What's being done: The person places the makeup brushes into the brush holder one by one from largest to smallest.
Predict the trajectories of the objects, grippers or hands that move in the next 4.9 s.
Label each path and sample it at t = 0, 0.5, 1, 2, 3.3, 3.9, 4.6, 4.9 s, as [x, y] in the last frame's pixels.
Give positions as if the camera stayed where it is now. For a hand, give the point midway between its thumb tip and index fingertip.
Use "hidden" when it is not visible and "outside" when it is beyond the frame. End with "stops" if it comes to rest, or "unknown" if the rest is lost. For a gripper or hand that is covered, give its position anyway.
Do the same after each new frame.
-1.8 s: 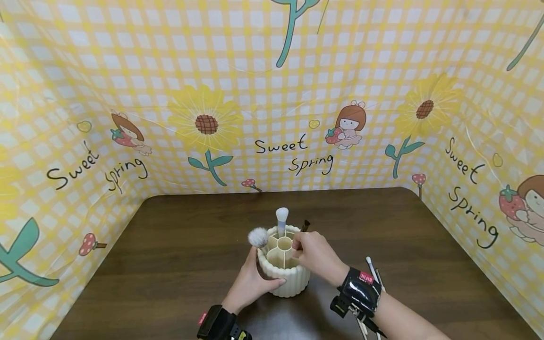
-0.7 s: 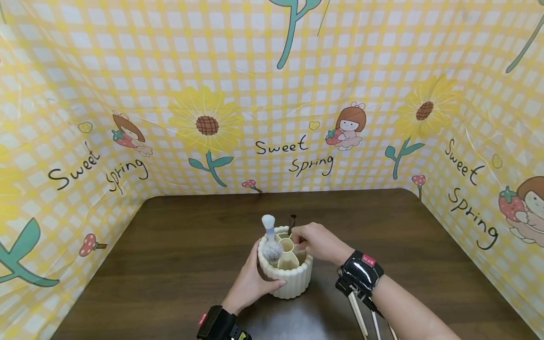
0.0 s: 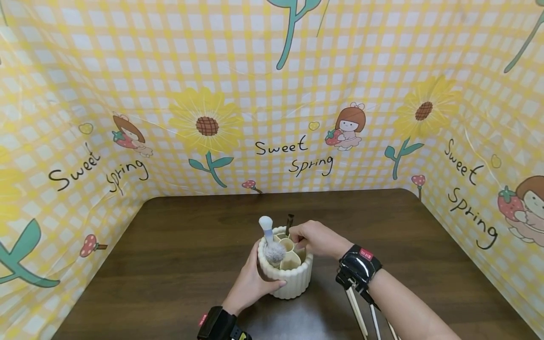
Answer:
beige makeup brush with brown tip: [354, 306] [354, 306] [354, 306] [354, 306] [354, 299] [357, 269] [342, 226] [331, 208]
right hand: [294, 243] [288, 246] [306, 233] [338, 267] [335, 271] [340, 241] [335, 201] [326, 192]

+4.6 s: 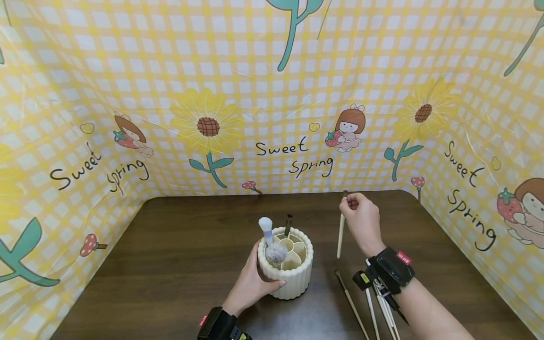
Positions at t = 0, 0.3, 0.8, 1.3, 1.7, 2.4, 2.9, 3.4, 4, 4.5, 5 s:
beige makeup brush with brown tip: [342, 227] [331, 209] [313, 210] [303, 223] [302, 228] stops
right hand: [335, 202] [326, 193] [310, 196] [298, 209] [296, 218] [293, 229] [294, 230] [303, 231] [324, 262] [332, 276] [332, 282]

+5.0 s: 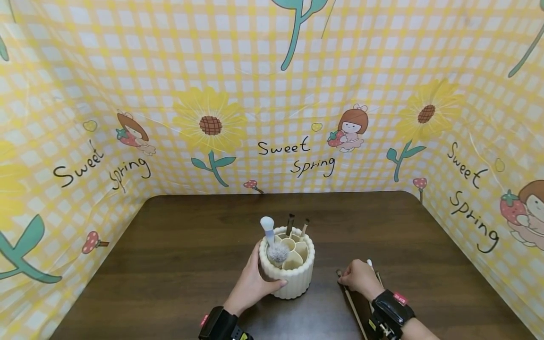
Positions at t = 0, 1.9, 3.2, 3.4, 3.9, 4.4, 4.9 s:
slim beige makeup brush with dark tip: [353, 303] [343, 219] [313, 222] [310, 226] [308, 233] stops
right hand: [333, 282] [348, 203] [312, 212] [308, 218] [302, 229] stops

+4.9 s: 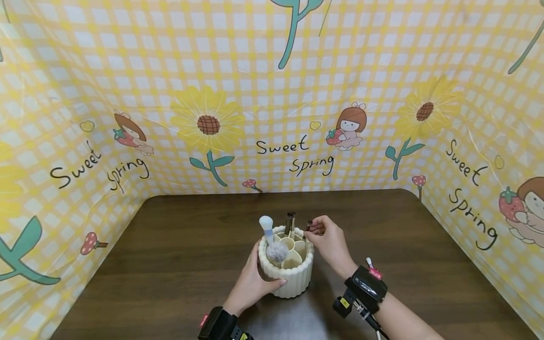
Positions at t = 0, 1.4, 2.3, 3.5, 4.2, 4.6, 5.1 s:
slim white makeup brush with white tip: [371, 264] [371, 264] [377, 288] [375, 286] [372, 282] [368, 256] [350, 224]
right hand: [299, 229] [353, 249] [359, 262] [360, 259] [358, 252] [356, 227] [346, 201]

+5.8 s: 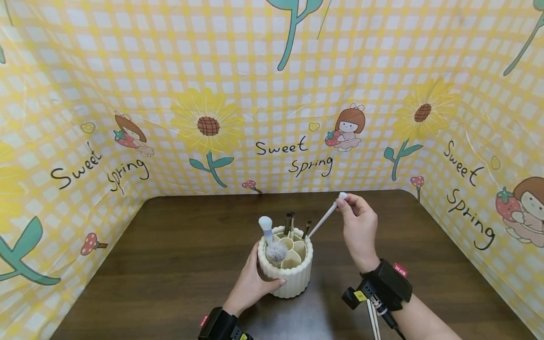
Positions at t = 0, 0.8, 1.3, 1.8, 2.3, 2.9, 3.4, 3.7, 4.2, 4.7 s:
slim white makeup brush with white tip: [326, 216] [309, 232] [307, 234] [307, 235] [306, 230] stops
right hand: [329, 199] [304, 221] [299, 229] [298, 229] [292, 236] [282, 255] [284, 253] [284, 254] [285, 255] [291, 251]

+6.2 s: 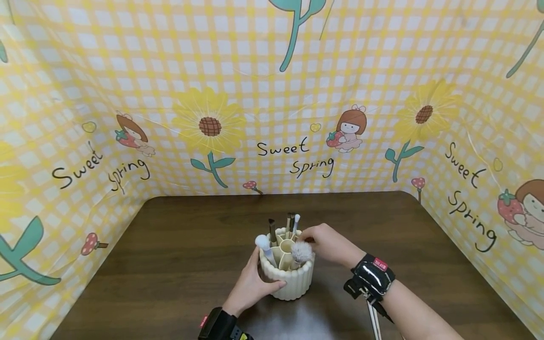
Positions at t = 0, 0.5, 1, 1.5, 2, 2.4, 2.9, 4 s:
thin tan makeup brush: [390, 298] [390, 298] [390, 298] [390, 298] [388, 304] [389, 305] [392, 305] [391, 253]
right hand: [292, 243] [324, 233] [348, 251] [368, 274] [370, 282] [368, 282] [374, 278] [373, 220]

